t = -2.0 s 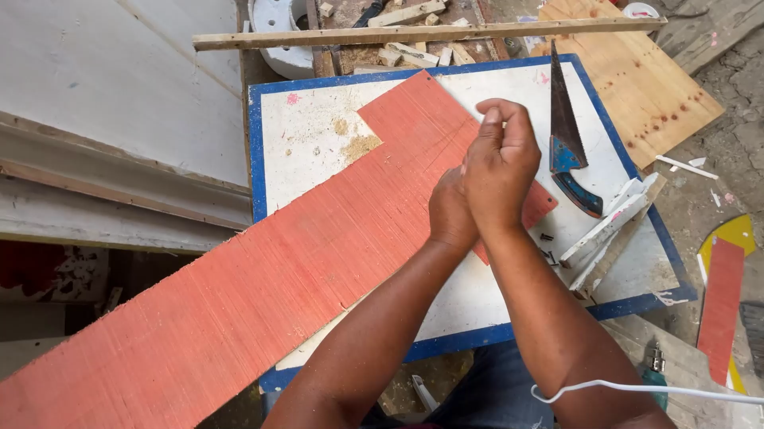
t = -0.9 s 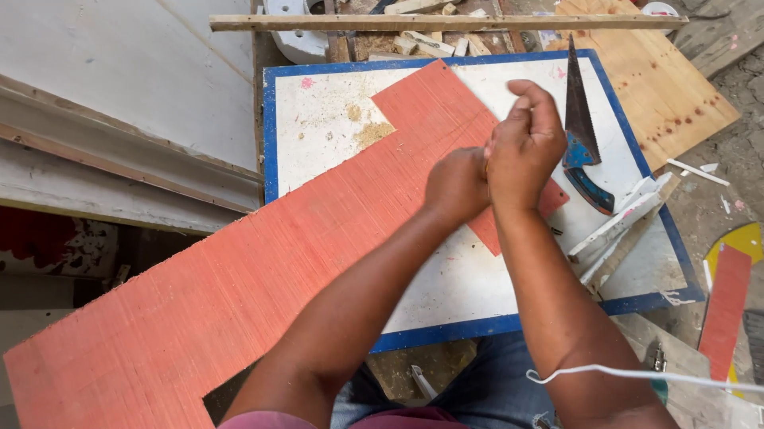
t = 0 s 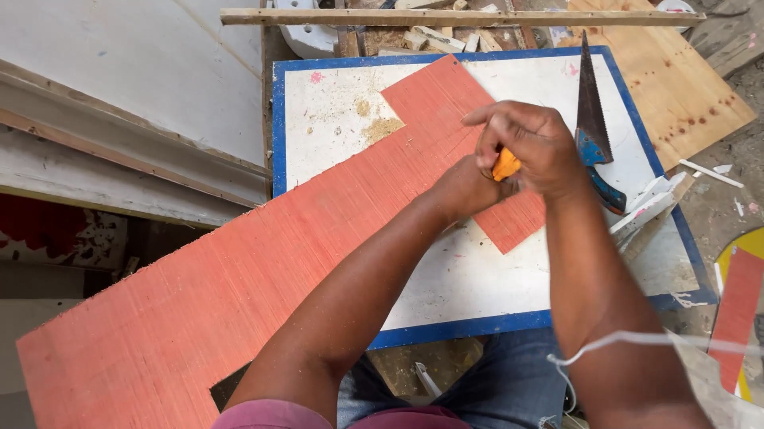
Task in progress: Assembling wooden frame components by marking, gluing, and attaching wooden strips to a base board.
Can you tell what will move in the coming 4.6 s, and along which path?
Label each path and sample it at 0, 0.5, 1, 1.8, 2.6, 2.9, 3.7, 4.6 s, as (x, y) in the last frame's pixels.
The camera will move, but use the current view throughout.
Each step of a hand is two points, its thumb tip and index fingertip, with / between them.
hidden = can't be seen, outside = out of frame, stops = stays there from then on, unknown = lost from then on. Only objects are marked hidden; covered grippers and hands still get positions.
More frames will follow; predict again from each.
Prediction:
orange-handled screwdriver: (505, 164) (496, 167) (507, 154) (525, 132) (514, 165) (509, 168) (517, 164) (496, 175)
left hand: (525, 184)/(517, 178) (516, 189)/(503, 190) (504, 186)/(496, 198) (500, 185)/(493, 187) (528, 182)/(504, 189) (520, 181)/(507, 187) (520, 179)/(505, 194) (507, 183)/(495, 196)
right hand: (492, 117)/(472, 119) (537, 107)/(520, 93) (538, 110)/(521, 93) (508, 105)/(496, 90) (490, 134)/(462, 121) (517, 105)/(498, 89) (497, 135)/(469, 119) (499, 114)/(478, 103)

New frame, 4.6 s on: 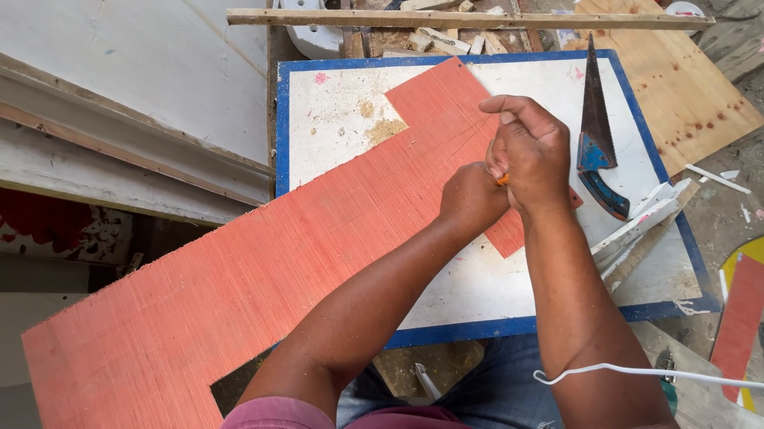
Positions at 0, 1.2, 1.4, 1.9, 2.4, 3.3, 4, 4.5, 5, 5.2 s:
red plywood board: (300, 250) (300, 250) (300, 250) (300, 250) (300, 250) (313, 249) (314, 246) (321, 239) (321, 202) (354, 186)
orange-handled screwdriver: (501, 180) (503, 179) (499, 180) (497, 181) (495, 182) (518, 168) (510, 207) (432, 257) (459, 183) (482, 148)
left hand: (513, 188)/(500, 200) (516, 189)/(513, 196) (520, 190)/(522, 199) (517, 203)/(531, 202) (350, 247)/(352, 229) (103, 417)/(133, 396) (139, 411)/(151, 393) unknown
right hand: (506, 119)/(485, 107) (505, 120)/(488, 110) (514, 118)/(496, 104) (529, 115)/(514, 99) (508, 115)/(498, 113) (504, 137)/(510, 138) (489, 188)/(492, 169) (427, 229)/(429, 231) (452, 149)/(462, 159) (477, 117)/(485, 124)

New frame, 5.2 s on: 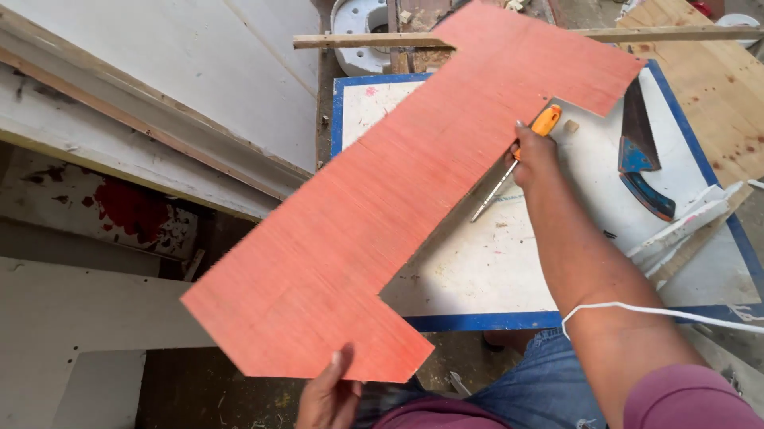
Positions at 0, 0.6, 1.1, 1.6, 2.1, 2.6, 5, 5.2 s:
red plywood board: (400, 185) (424, 189) (410, 200) stops
orange-handled screwdriver: (521, 151) (550, 193) (454, 302) (437, 317) (529, 247) (515, 225) stops
teal electric drill: (718, 418) (718, 418) (718, 418) (718, 418) (718, 418) (718, 418) (731, 301) (572, 277)
left hand: (342, 351)/(353, 345) (389, 358)/(386, 384) (401, 302)/(395, 270) (404, 297)/(397, 271) (404, 301)/(413, 285) (404, 300)/(411, 287) (399, 297)/(385, 294) (396, 314)/(392, 306)
right hand: (516, 123)/(523, 128) (541, 160)/(544, 170) (435, 304)/(435, 291) (421, 329)/(421, 314) (521, 226)/(548, 212) (588, 221)/(596, 210) (761, 366)/(736, 357) (599, 319)/(604, 272)

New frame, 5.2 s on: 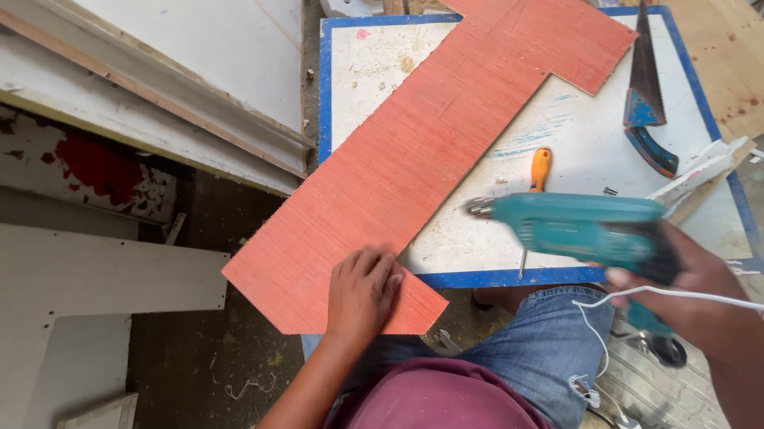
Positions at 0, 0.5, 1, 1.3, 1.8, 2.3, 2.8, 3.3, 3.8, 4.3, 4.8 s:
teal electric drill: (585, 232) (459, 224) (461, 223) (457, 222) (422, 216) (442, 205) (394, 237) stops
right hand: (608, 276)/(614, 229) (483, 251)/(469, 189) (487, 250)/(472, 189) (481, 249)/(469, 185) (443, 236)/(416, 179) (462, 221)/(448, 166) (422, 260)/(390, 201) (427, 252)/(396, 192) (427, 253)/(395, 196) (423, 250)/(394, 193) (426, 255)/(395, 200)

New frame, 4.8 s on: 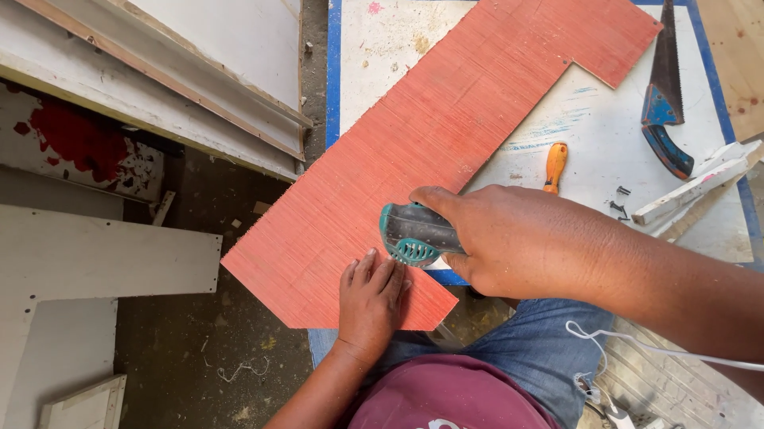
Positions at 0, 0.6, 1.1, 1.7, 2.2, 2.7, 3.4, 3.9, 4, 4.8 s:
red plywood board: (418, 143) (418, 143) (418, 143) (418, 143) (418, 143) (418, 143) (415, 154) (416, 143) (416, 144) (446, 126)
teal electric drill: (418, 234) (434, 239) (437, 248) outside (745, 384) (698, 376) (707, 353) stops
left hand: (404, 275)/(401, 265) (405, 276)/(400, 260) (405, 275)/(401, 261) (402, 279)/(398, 263) (402, 275)/(401, 262) (406, 275)/(405, 263) (288, 304)/(265, 279) (307, 294)/(296, 277) (309, 292)/(300, 282) (355, 275)/(348, 264)
right hand: (451, 260)/(416, 198) (465, 263)/(433, 199) (463, 268)/(430, 197) outside (712, 377)/(698, 372) (605, 367)/(638, 371) (700, 303)/(716, 296) (606, 207)/(602, 199) stops

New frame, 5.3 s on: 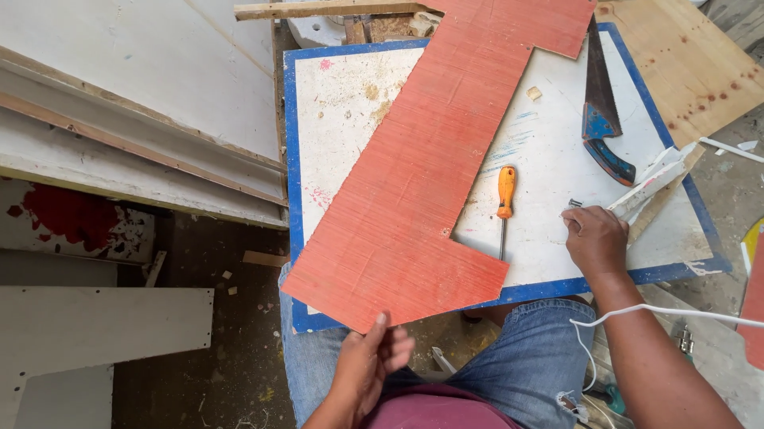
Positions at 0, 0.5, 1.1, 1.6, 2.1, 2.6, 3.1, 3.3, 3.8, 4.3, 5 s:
small dark screw: hidden hidden (530, 200) (460, 217) (449, 228) hidden hidden hidden hidden hidden hidden
left hand: (384, 315)/(397, 326) (455, 278)/(433, 233) (474, 286)/(450, 235) (472, 288)/(457, 245) (472, 286)/(457, 245) (472, 287)/(458, 245) (471, 287)/(457, 245) (473, 287)/(459, 244) (471, 287)/(459, 243) (471, 287)/(458, 245) (447, 235)/(442, 236)
right hand: (572, 223)/(564, 215) (557, 221)/(553, 216) (538, 199)/(525, 189) (461, 220)/(458, 208) (450, 231)/(447, 223) (446, 236)/(448, 235) (445, 233)/(453, 231) (443, 228)/(454, 231) (443, 228)/(452, 234) (444, 228)/(453, 232) (500, 203)/(517, 181)

